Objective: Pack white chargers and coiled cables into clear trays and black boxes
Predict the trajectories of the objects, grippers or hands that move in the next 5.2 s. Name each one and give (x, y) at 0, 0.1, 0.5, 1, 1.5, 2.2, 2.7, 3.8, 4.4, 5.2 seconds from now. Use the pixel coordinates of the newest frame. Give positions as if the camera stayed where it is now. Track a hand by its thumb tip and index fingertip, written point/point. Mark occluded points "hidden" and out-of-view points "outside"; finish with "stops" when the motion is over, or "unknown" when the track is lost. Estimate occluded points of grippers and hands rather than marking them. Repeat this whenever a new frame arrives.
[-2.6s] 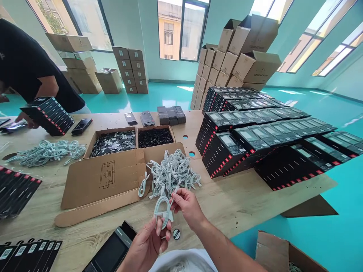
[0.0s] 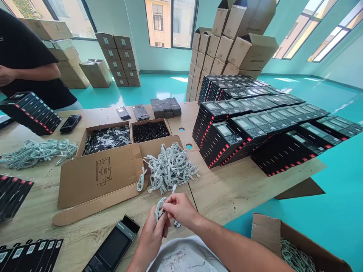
coiled white cable: (161, 209) (160, 208) (175, 204) (191, 202) (165, 222) (162, 220) (163, 223) (163, 220) (160, 221) (161, 226)
clear tray with white charger: (176, 224) (176, 224) (176, 224) (166, 215) (156, 206) (150, 207) (153, 211) (152, 212) (149, 212) (152, 215)
right hand: (160, 205)/(164, 209) (161, 207)/(165, 208) (173, 180)/(171, 191) (187, 184)/(186, 190) (169, 208)/(164, 192) (162, 210)/(160, 193) (162, 210)/(157, 199) (160, 201)/(167, 198) (159, 198)/(156, 193) (158, 201)/(155, 195)

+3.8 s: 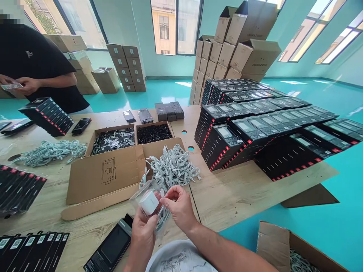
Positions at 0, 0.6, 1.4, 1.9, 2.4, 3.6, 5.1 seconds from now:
coiled white cable: (162, 217) (159, 218) (160, 222) (158, 229) (155, 232) (154, 226) (145, 199)
clear tray with white charger: (152, 209) (148, 209) (149, 212) (151, 213) (146, 215) (148, 207) (155, 187)
black retail box with window: (112, 246) (112, 246) (112, 246) (112, 246) (112, 246) (112, 246) (129, 216)
left hand: (161, 212)/(153, 194) (157, 211)/(150, 194) (158, 216)/(155, 196) (155, 219)/(153, 200) (153, 220)/(150, 197) (148, 214)/(148, 191) (135, 218)/(131, 192)
right hand: (160, 199)/(167, 196) (159, 196)/(156, 192) (158, 199)/(156, 193) (162, 207)/(155, 199) (163, 224)/(154, 198) (167, 193)/(162, 184) (166, 187)/(167, 175)

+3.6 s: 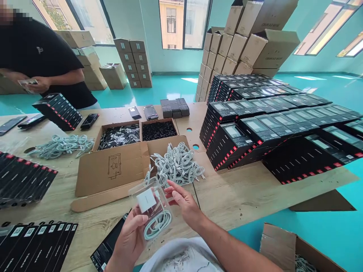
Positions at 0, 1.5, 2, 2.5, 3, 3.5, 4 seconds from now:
coiled white cable: (157, 224) (149, 196) hidden hidden hidden hidden hidden
clear tray with white charger: (151, 208) (157, 187) (158, 205) (148, 224) (157, 210) (169, 217) (169, 221)
black retail box with window: (108, 245) (133, 212) (141, 216) (150, 221) (157, 216) (171, 229) (171, 232)
left hand: (151, 213)/(151, 188) (139, 214)/(135, 189) unknown
right hand: (171, 191)/(165, 182) (170, 185)/(170, 173) (165, 203)/(160, 193) (160, 213)/(148, 216) (165, 203)/(166, 185) (177, 195)/(177, 195) (171, 190)/(171, 190)

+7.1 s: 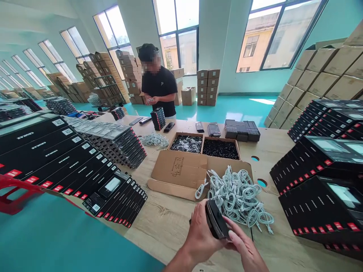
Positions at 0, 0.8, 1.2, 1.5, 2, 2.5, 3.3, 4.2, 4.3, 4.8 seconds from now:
black retail box with window: (216, 219) (211, 222) (194, 223) (175, 216) stops
clear tray with white charger: hidden hidden (231, 220) (245, 238) (239, 244) stops
coiled white cable: hidden hidden hidden hidden (238, 201) (229, 219) (227, 217) (229, 219) (229, 218) (233, 231)
right hand: (224, 235)/(216, 221) (229, 225)/(223, 211) (226, 222)/(230, 220) (238, 222)/(238, 221) (234, 199)/(238, 204) (235, 209)/(232, 214) (239, 227)/(244, 239) (257, 211)/(253, 217) (253, 215)/(253, 222) (251, 241)/(251, 240)

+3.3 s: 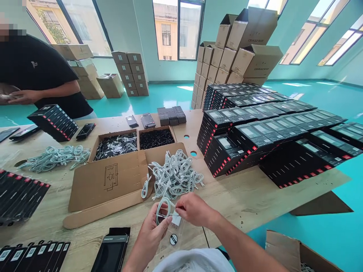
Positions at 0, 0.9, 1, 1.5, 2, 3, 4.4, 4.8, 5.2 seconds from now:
clear tray with white charger: (175, 228) (175, 228) (175, 228) (175, 228) (175, 228) (175, 228) (166, 207) (163, 205) (158, 213)
coiled white cable: (164, 210) (164, 211) (165, 210) (169, 220) (168, 222) (164, 217) (174, 224) (174, 218) (169, 226)
left hand: (173, 214)/(169, 210) (170, 216)/(167, 217) (167, 217)/(165, 217) (169, 222)/(168, 224) (171, 226)/(170, 240) (172, 221)/(171, 231) (171, 217)/(167, 206) (169, 215)/(166, 204) (163, 214)/(162, 197)
right hand: (177, 209)/(181, 217) (183, 189)/(183, 194) (182, 194)/(184, 198) (182, 218)/(183, 216) (170, 209)/(171, 210) (168, 211)/(169, 220) (175, 212)/(174, 190) (177, 211)/(171, 201) (172, 213)/(164, 202)

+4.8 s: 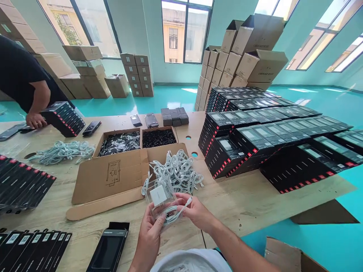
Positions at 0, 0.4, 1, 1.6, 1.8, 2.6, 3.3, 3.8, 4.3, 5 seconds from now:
black retail box with window: (109, 248) (109, 248) (109, 248) (109, 248) (109, 248) (109, 248) (109, 248) (109, 248) (115, 237) (143, 219)
clear tray with white charger: (162, 200) (158, 207) (155, 207) (156, 210) (157, 211) (156, 212) (152, 205) (167, 217) (174, 212) (164, 194)
coiled white cable: (172, 213) (167, 220) (165, 219) (164, 230) (164, 231) (165, 228) (159, 221) (168, 238) (172, 227) (156, 204)
left hand: (167, 209)/(165, 200) (162, 208)/(161, 193) (160, 209)/(155, 191) (163, 214)/(158, 195) (161, 214)/(157, 195) (159, 217)/(156, 194) (152, 210)/(151, 189) (161, 214)/(164, 202) (122, 239)/(110, 226) (153, 224)/(144, 197)
right hand: (175, 207)/(170, 197) (170, 208)/(163, 198) (171, 196)/(168, 188) (165, 206)/(163, 203) (166, 207)/(162, 202) (173, 210)/(161, 200) (167, 202)/(162, 192) (168, 197)/(165, 193) (180, 193)/(179, 191) (177, 190)/(175, 179)

